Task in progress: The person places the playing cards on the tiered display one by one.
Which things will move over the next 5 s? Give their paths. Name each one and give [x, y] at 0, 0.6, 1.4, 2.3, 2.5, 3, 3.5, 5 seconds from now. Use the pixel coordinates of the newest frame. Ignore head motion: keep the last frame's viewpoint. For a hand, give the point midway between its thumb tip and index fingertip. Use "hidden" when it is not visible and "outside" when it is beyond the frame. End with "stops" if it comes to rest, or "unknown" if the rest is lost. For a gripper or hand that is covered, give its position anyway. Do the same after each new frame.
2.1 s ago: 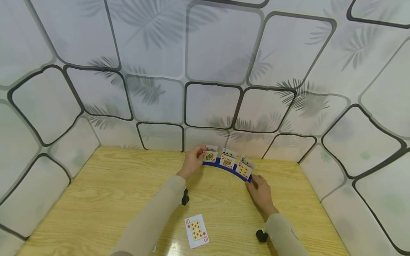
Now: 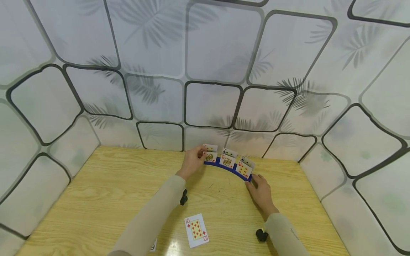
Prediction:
eight of clubs playing card: [154, 245] [154, 245] [154, 245] [154, 245] [154, 245] [147, 237] [147, 236] [147, 233]
left hand: [207, 153] [199, 151] [168, 168] [148, 221] [149, 228] stops

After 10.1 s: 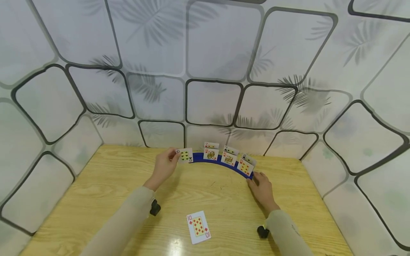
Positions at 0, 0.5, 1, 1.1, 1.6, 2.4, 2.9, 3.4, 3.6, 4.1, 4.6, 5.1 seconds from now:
eight of clubs playing card: [184, 156] [186, 149] [188, 147] [189, 148] [193, 149] stops
left hand: [181, 153] [183, 147] [185, 145] [186, 145] [190, 147] [192, 145] [192, 144] [188, 150] [189, 158] [191, 186] [193, 209] [194, 221]

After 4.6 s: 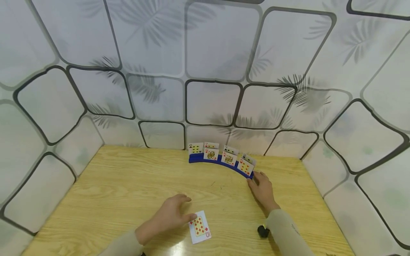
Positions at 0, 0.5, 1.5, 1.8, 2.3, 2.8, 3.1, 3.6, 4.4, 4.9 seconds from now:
ten of diamonds playing card: [199, 227] [199, 226] [197, 222] [198, 223] [197, 222] [200, 223] [200, 220] [197, 201] [190, 169] [192, 160]
left hand: [194, 208] [194, 220] [193, 224] [191, 223] [191, 221] [193, 214] [194, 212] [191, 196] [185, 167] [187, 159]

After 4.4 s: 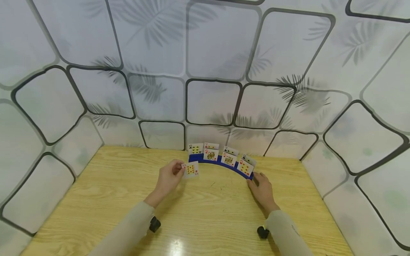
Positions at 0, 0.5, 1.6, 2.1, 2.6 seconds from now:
ten of diamonds playing card: [190, 169] [192, 160] [195, 155] [196, 154] hidden
left hand: [185, 167] [187, 159] [190, 153] [191, 152] unknown

